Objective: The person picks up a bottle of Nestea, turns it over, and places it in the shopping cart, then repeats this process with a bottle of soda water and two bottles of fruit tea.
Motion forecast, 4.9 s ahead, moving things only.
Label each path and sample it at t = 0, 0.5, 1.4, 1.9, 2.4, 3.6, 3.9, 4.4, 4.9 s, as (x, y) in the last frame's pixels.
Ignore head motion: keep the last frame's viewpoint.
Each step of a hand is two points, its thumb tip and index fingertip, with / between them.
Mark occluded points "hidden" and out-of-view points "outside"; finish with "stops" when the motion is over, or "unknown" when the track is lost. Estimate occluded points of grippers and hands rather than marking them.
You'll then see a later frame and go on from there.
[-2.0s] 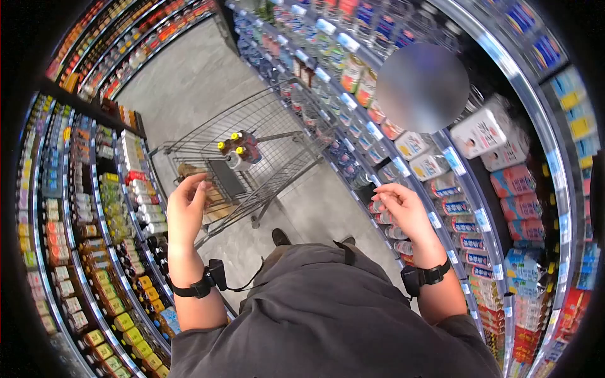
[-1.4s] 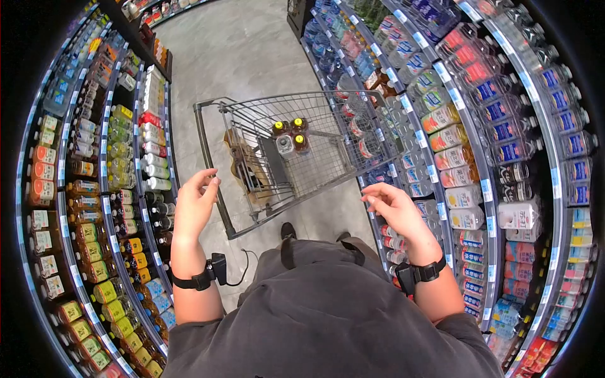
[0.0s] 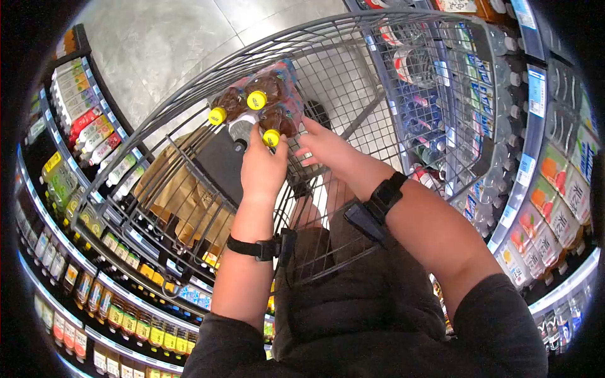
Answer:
pink Nestea bottle with yellow cap: (278, 124) (284, 128) (290, 317) outside outside (468, 363) (475, 365) (493, 353) (494, 349)
left hand: (285, 138)/(256, 125) (288, 140)/(262, 130) (265, 357)/(249, 326) outside outside (458, 368)/(475, 364) (469, 364)/(482, 369) (486, 349)/(501, 349) (490, 349)/(502, 342)
right hand: (296, 138)/(300, 121) (297, 151)/(302, 120) (335, 314)/(298, 285) outside outside (457, 363)/(473, 356) (470, 361)/(484, 361) (479, 357)/(492, 353) (472, 354)/(487, 347)

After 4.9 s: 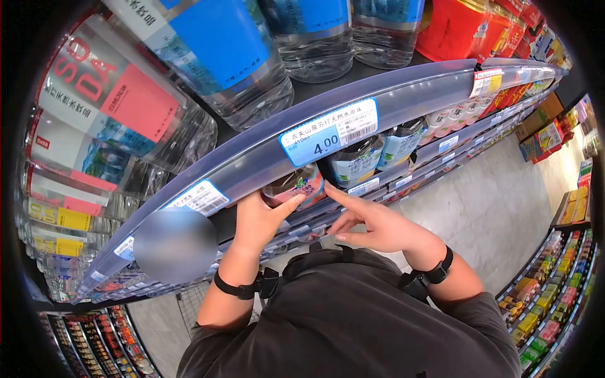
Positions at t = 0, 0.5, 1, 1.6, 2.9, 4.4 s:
pink Nestea bottle with yellow cap: (295, 186) (305, 179) stops
left hand: (303, 196)/(279, 168) (311, 198)/(298, 183) (313, 200)/(292, 182) (253, 272)/(244, 261) outside (222, 367)/(224, 366)
right hand: (343, 237)/(329, 184) (352, 238)/(339, 188) (367, 247)/(349, 202) (386, 252)/(370, 236) outside (212, 344)/(213, 342)

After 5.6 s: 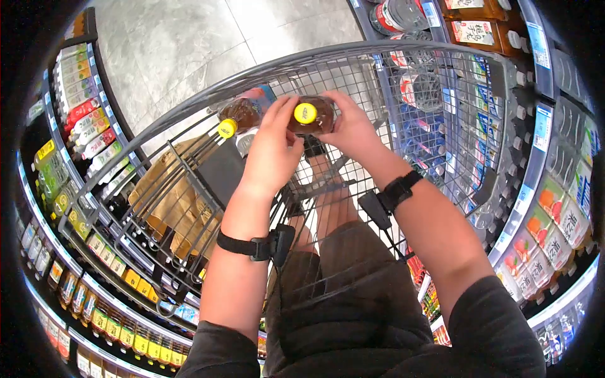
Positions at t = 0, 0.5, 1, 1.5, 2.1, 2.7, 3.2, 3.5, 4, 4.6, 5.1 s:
pink Nestea bottle with yellow cap: (313, 115) (324, 223) outside outside outside outside outside outside outside (491, 369) (492, 362)
left hand: (297, 137)/(295, 97) (316, 250)/(311, 183) outside outside outside outside outside outside (477, 375)/outside (486, 367)/(500, 360) (486, 355)/(496, 349)
right hand: (317, 136)/(323, 96) (335, 242)/(339, 192) outside outside outside outside outside outside outside/(481, 373) (468, 373)/(483, 363) (467, 371)/(482, 361)

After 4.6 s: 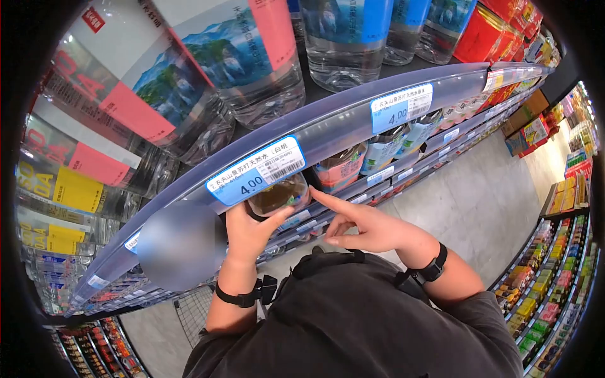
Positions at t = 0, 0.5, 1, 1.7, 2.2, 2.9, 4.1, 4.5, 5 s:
pink Nestea bottle with yellow cap: (279, 196) (282, 190) (289, 182) (287, 180) (282, 178) stops
left hand: (291, 209)/(262, 178) (288, 212)/(266, 203) (294, 214)/(277, 200) (284, 218)/(267, 200) (275, 288)/(277, 297) (271, 356)/(278, 364) outside outside outside
right hand: (333, 242)/(315, 190) (334, 241)/(316, 195) (341, 237)/(323, 196) (409, 232)/(393, 215) (443, 243)/(442, 249) (426, 248)/(433, 258) outside outside outside

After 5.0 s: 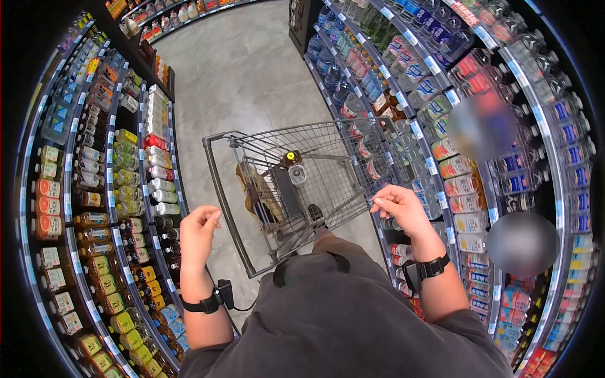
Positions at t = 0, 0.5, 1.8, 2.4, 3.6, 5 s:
white-label soda water bottle: (297, 174) (297, 174) (308, 173) (324, 180) (388, 286) (498, 320)
left hand: (218, 210)/(218, 210) (292, 167)/(286, 167) (305, 177)/(300, 184) (312, 180)/(307, 175) (364, 307)/(364, 268) (487, 318)/(500, 305)
right hand: (377, 199)/(374, 201) (331, 161)/(330, 170) (312, 183)/(310, 174) (335, 197)/(323, 170) (377, 298)/(387, 262) (483, 322)/(502, 310)

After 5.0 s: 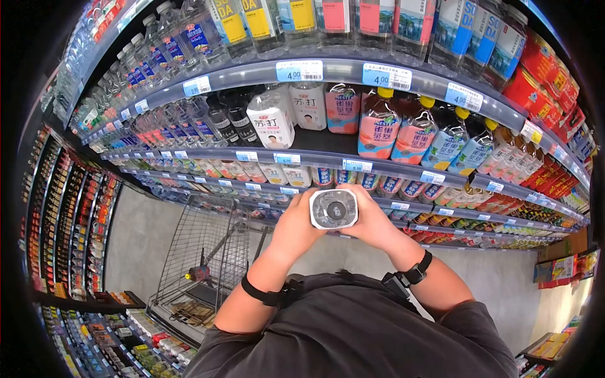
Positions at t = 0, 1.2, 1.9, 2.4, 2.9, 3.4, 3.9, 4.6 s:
white-label soda water bottle: (334, 209) (313, 117) (316, 121) (309, 122) (303, 122) stops
left hand: (329, 223)/(320, 193) (313, 145)/(299, 118) (316, 149)/(302, 130) (302, 155)/(296, 141) (293, 150)/(293, 148) (283, 144)/(286, 142) (268, 190)/(272, 187) (195, 265)/(197, 261)
right hand: (338, 228)/(339, 188) (317, 143)/(331, 116) (323, 156)/(339, 132) (320, 157)/(332, 130) (318, 151)/(327, 131) (341, 167)/(336, 153) (379, 221)/(371, 211) (318, 241)/(310, 235)

